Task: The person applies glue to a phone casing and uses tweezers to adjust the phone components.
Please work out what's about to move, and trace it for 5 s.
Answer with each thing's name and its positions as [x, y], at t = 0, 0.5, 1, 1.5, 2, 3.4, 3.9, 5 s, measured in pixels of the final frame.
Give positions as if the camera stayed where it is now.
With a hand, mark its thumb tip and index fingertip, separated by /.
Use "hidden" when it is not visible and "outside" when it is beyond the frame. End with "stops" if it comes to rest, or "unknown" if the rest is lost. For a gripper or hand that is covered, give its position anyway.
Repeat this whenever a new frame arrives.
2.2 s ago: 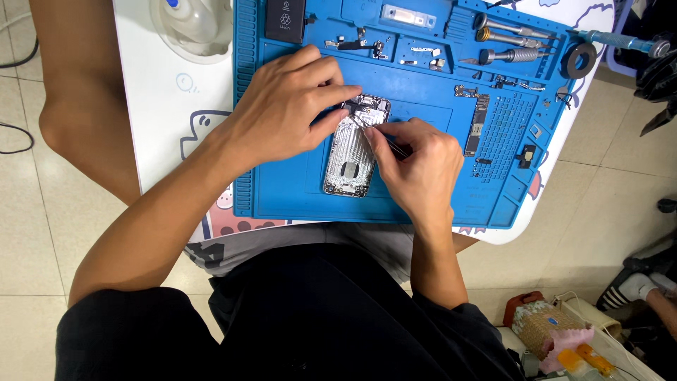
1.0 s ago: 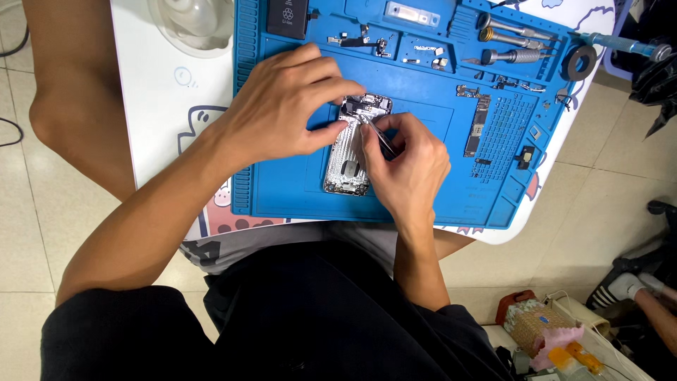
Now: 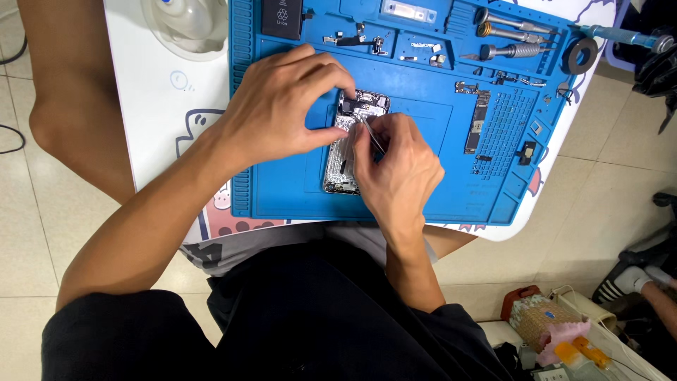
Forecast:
curved metal tweezers: [373, 138] [370, 136] [384, 139] [382, 133] [379, 131] [427, 130] stops
clear glue bottle with blue nozzle: [186, 15] [186, 15] [186, 15] [186, 15] [186, 15] [170, 8] [419, 141] [390, 159]
open silver phone casing: [348, 145] [344, 145] [352, 146] [354, 146] [351, 146] [347, 159] [351, 145] [350, 145]
left hand: [343, 123]/[344, 92] [345, 130]/[342, 97] [344, 115]/[340, 110] [342, 105]/[337, 110] [341, 104]/[335, 110] [338, 122]/[323, 115] [336, 112]/[339, 113] [342, 108]/[336, 113]
right hand: [362, 125]/[375, 133] [358, 123]/[371, 133] [376, 132]/[383, 141] [373, 125]/[383, 132] [367, 123]/[379, 128] [176, 35]/outside [404, 151]/[419, 110] [374, 160]/[395, 143]

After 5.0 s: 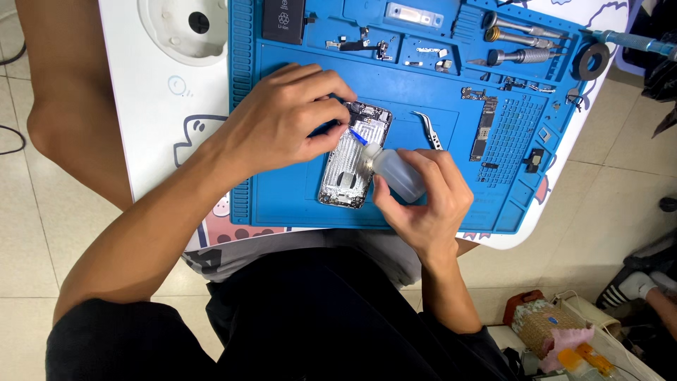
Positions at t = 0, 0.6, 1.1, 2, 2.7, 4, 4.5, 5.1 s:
clear glue bottle with blue nozzle: [395, 170] [384, 179] [379, 180] [370, 185] [370, 184] [398, 184] [371, 84] [182, 15]
open silver phone casing: [353, 156] [349, 156] [349, 155] [349, 155] [349, 155] [354, 156] [349, 163] [344, 171]
left hand: [345, 118]/[339, 123] [343, 118]/[340, 120] [341, 122]/[338, 117] [342, 122]/[337, 115] [342, 122]/[337, 115] [345, 122]/[340, 119] [340, 131]/[347, 115] [331, 129]/[330, 117]
right hand: [378, 171]/[399, 155] [366, 175]/[392, 161] [366, 177]/[389, 165] [358, 177]/[376, 164] [359, 177]/[376, 163] [386, 187]/[403, 169] [363, 120]/[392, 59] [204, 38]/outside

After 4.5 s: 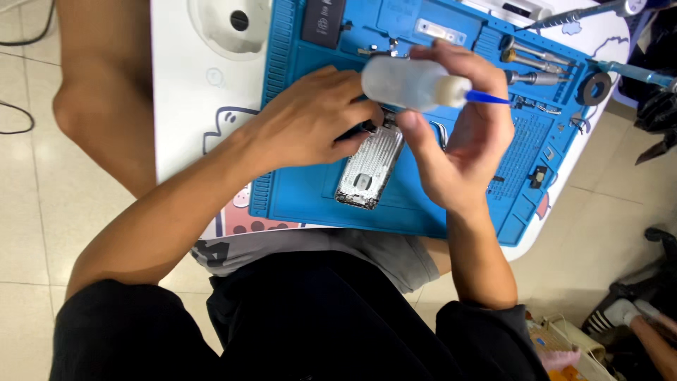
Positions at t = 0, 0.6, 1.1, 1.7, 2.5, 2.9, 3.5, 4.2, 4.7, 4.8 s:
curved metal tweezers: [442, 135] [442, 135] [442, 135] [457, 150] [404, 153] [403, 152] [415, 160] [424, 163] [417, 159] [417, 158]
clear glue bottle with blue nozzle: [415, 85] [233, 10] stops
left hand: [365, 132]/[375, 116] [356, 130]/[354, 119] [365, 130]/[373, 120] [366, 129]/[373, 122] [367, 129]/[374, 119] [366, 129]/[375, 118] [370, 130]/[382, 119] stops
right hand: [408, 116]/[440, 63] [250, 33]/outside [451, 79]/[449, 80] [451, 147]/[453, 145] [399, 155]/[400, 152] [398, 153]/[398, 150] [401, 160]/[404, 156] [408, 157]/[413, 157] stops

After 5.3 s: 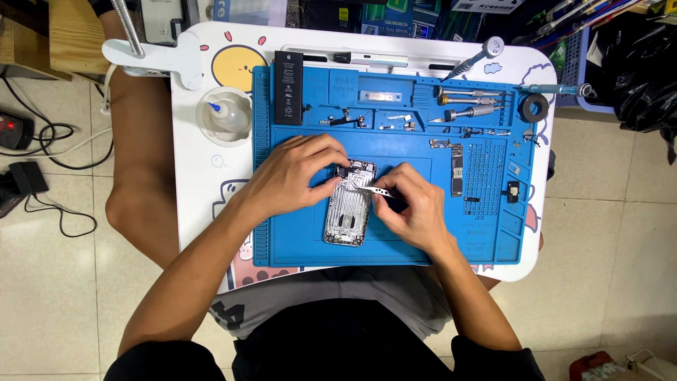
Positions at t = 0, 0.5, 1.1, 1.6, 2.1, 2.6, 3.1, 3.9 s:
curved metal tweezers: [377, 190] [378, 190] [374, 190] [369, 178] [368, 177] [365, 190] stops
left hand: [340, 177]/[347, 166] [340, 177]/[347, 168] [336, 175]/[345, 165] [334, 175]/[341, 165] [334, 177]/[335, 178] [336, 183]/[330, 180] stops
right hand: [372, 191]/[376, 190] [371, 192]/[378, 192] [367, 192]/[369, 189] [370, 176]/[370, 175] [367, 178]/[366, 174] [363, 190]/[366, 189] [357, 194]/[362, 195] [358, 193]/[365, 194]

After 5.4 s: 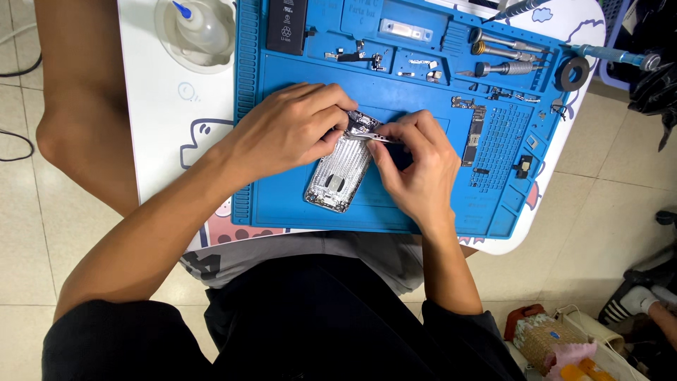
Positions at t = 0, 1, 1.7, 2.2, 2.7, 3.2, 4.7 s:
curved metal tweezers: [374, 137] [372, 135] [367, 152] stops
left hand: [338, 126]/[334, 132] [336, 139]/[349, 112] [339, 136]/[349, 112] [336, 136]/[349, 114] [338, 137]/[336, 126] [337, 137]/[338, 125] [338, 139]/[345, 117]
right hand: [370, 136]/[378, 135] [366, 135]/[375, 137] [360, 148]/[369, 150] stops

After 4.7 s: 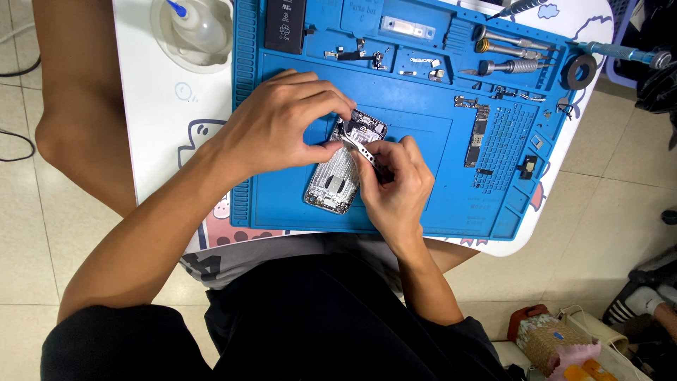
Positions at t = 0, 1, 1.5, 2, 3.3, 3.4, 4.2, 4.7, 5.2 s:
curved metal tweezers: [365, 152] [369, 153] [369, 153] [371, 155] [372, 153] [372, 152] [378, 157] stops
left hand: [338, 140]/[346, 118] [337, 139]/[346, 126] [336, 136]/[341, 129] [335, 137]/[342, 129] [335, 137]/[340, 132] [335, 138]/[340, 133] [337, 131]/[335, 134] [340, 127]/[335, 134] [341, 126]/[336, 132]

